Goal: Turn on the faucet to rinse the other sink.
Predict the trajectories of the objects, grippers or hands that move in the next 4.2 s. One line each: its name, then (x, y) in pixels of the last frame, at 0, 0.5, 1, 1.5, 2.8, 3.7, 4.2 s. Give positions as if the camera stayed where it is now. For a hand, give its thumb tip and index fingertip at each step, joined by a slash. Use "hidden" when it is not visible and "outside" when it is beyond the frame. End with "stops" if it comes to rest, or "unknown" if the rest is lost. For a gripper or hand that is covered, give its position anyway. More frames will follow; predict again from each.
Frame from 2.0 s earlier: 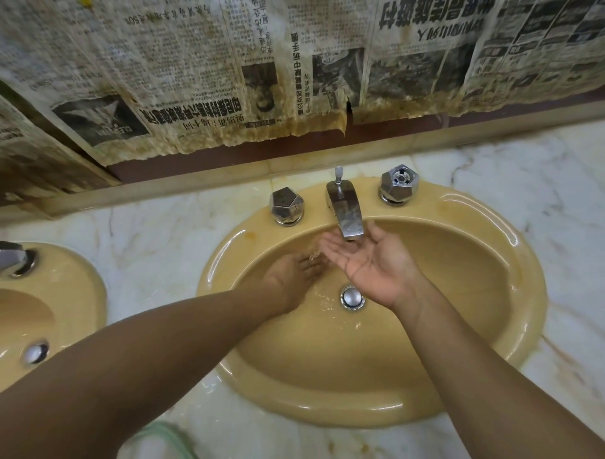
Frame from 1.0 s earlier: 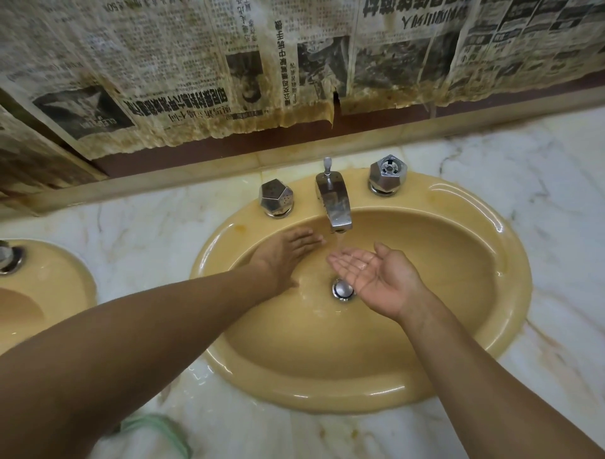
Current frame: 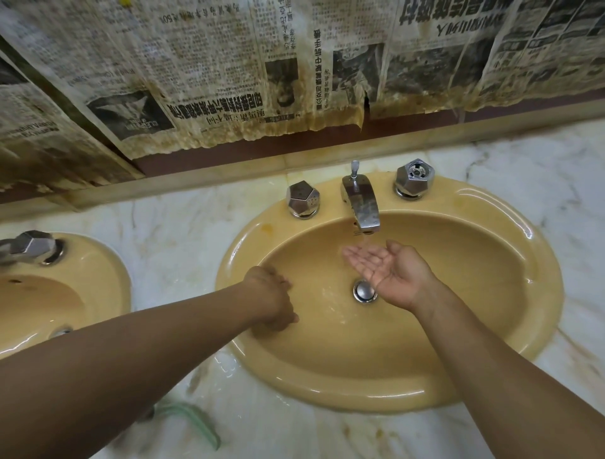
left hand: (299, 310)/(293, 283) (321, 342)/(313, 326) (309, 325)/(303, 309) (297, 347)/(282, 357) (331, 358)/(323, 357) (298, 339)/(287, 350) (310, 341)/(297, 353)
right hand: (384, 242)/(355, 247) (383, 251)/(360, 255) (383, 244)/(360, 246) (336, 288)/(327, 310) (385, 303)/(374, 326) (413, 250)/(388, 259) (368, 280)/(355, 304)

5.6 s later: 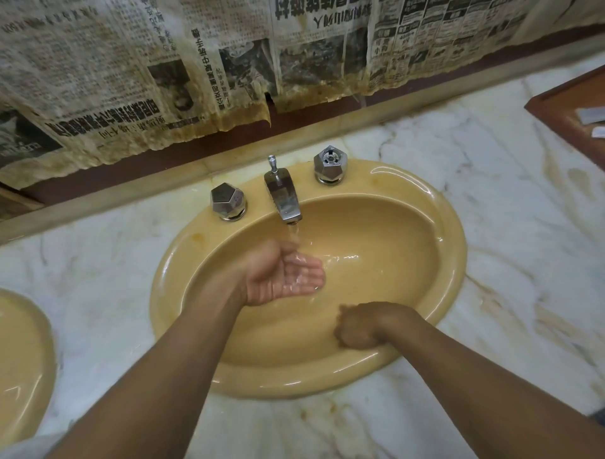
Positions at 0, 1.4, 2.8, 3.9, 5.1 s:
left hand: (298, 249)/(319, 269) (273, 259)/(297, 273) (254, 269)/(272, 282) (260, 271)/(283, 279) (288, 238)/(307, 238)
right hand: (339, 325)/(347, 331) (367, 318)/(382, 333) (361, 324)/(370, 337) (367, 319)/(368, 318) (405, 284)/(427, 304)

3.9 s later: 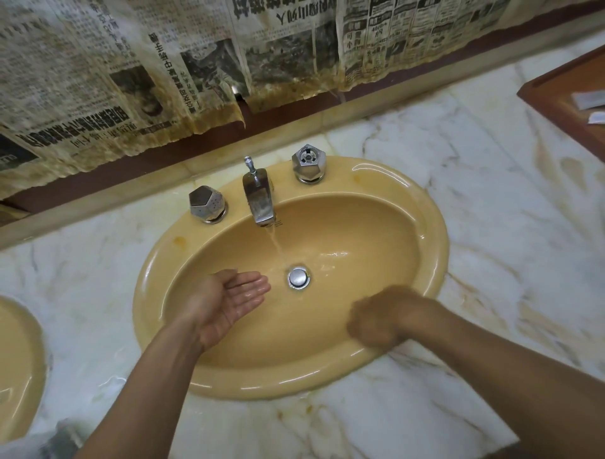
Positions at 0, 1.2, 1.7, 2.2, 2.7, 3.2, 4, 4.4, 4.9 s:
left hand: (239, 274)/(263, 281) (269, 239)/(286, 239) (351, 238)/(373, 251) (257, 249)/(276, 251) (262, 238)/(278, 240) (271, 239)/(283, 235) (261, 256)/(279, 250) (260, 255)/(283, 251) (254, 254)/(285, 252)
right hand: (346, 320)/(352, 317) (383, 285)/(408, 304) (377, 276)/(380, 275) (374, 291)/(385, 282) (387, 283)/(398, 270) (385, 288)/(399, 288) (364, 251)/(337, 236) (371, 291)/(357, 284) (366, 280)/(356, 277)

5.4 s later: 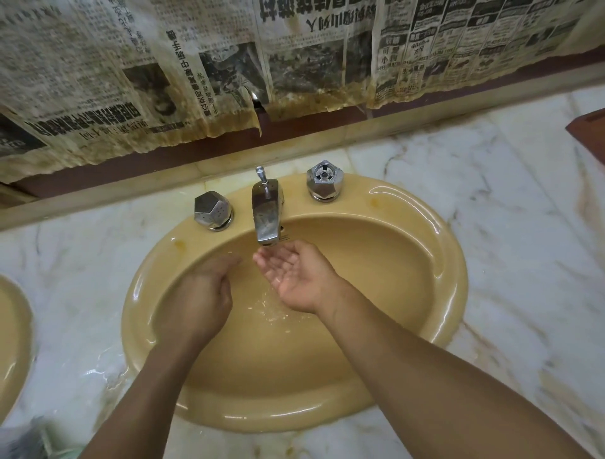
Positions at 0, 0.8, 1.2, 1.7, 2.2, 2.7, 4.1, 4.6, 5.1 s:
left hand: (218, 278)/(238, 253) (307, 268)/(328, 244) (300, 281)/(321, 260) (250, 302)/(271, 279) (280, 251)/(308, 231) (239, 277)/(260, 250) (271, 230)/(269, 196) (274, 225)/(274, 195) (253, 203)/(260, 188)
right hand: (275, 245)/(260, 249) (407, 260)/(381, 265) (386, 267)/(360, 271) (297, 247)/(274, 251) (367, 238)/(356, 248) (303, 245)/(281, 251) (335, 231)/(316, 238) (319, 239)/(290, 249) (312, 203)/(283, 212)

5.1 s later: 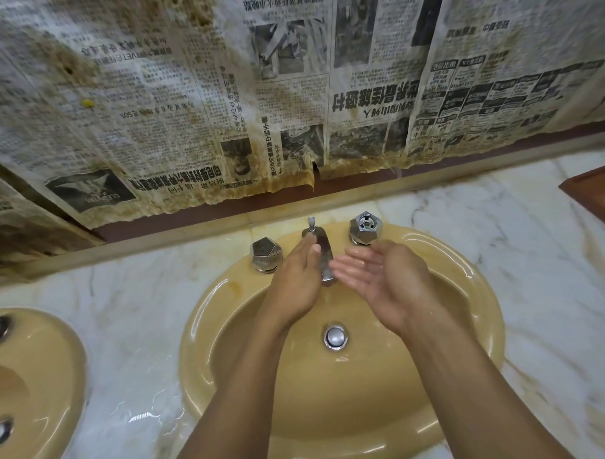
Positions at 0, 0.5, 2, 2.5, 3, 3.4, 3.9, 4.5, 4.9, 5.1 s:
left hand: (315, 248)/(315, 235) (306, 237)/(317, 244) (293, 204)/(326, 221) (294, 220)/(312, 224) (285, 251)/(314, 252) (321, 285)/(332, 286) (286, 243)/(311, 249) (297, 281)/(320, 284) (319, 278)/(335, 278) (308, 288)/(323, 285)
right hand: (370, 248)/(345, 256) (364, 274)/(343, 284) (337, 216)/(322, 229) (383, 276)/(362, 285) (405, 281)/(379, 289) (421, 275)/(393, 285) (347, 205)/(326, 219) (328, 198)/(304, 223) (348, 211)/(316, 217) (365, 223)/(334, 227)

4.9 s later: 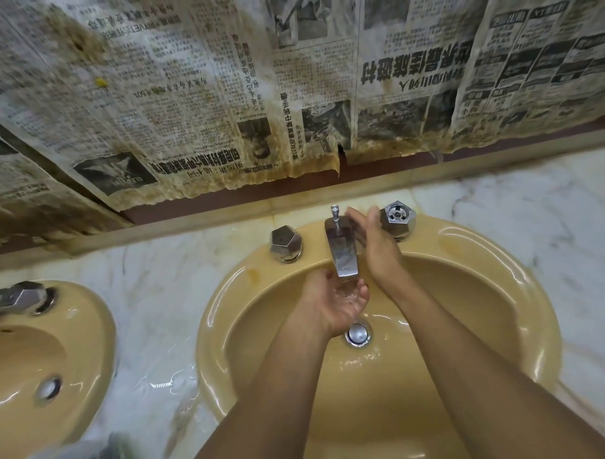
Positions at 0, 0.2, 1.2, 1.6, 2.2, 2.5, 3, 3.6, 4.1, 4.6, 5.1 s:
left hand: (340, 272)/(357, 273) (328, 282)/(344, 280) (317, 278)/(340, 281) (308, 259)/(323, 256) (305, 246)/(298, 226) (305, 234)/(303, 233) (321, 273)/(317, 237) (315, 271)/(322, 234) (309, 250)/(327, 222) (319, 242)/(326, 215) (307, 229)/(308, 231)
right hand: (375, 200)/(340, 205) (394, 214)/(360, 217) (373, 197)/(341, 211) (394, 248)/(355, 257) (385, 277)/(359, 278) (377, 215)/(347, 232) (374, 279)/(347, 283) (384, 283)/(353, 288) (381, 292)/(349, 298) (377, 288)/(346, 291) (397, 268)/(370, 262)

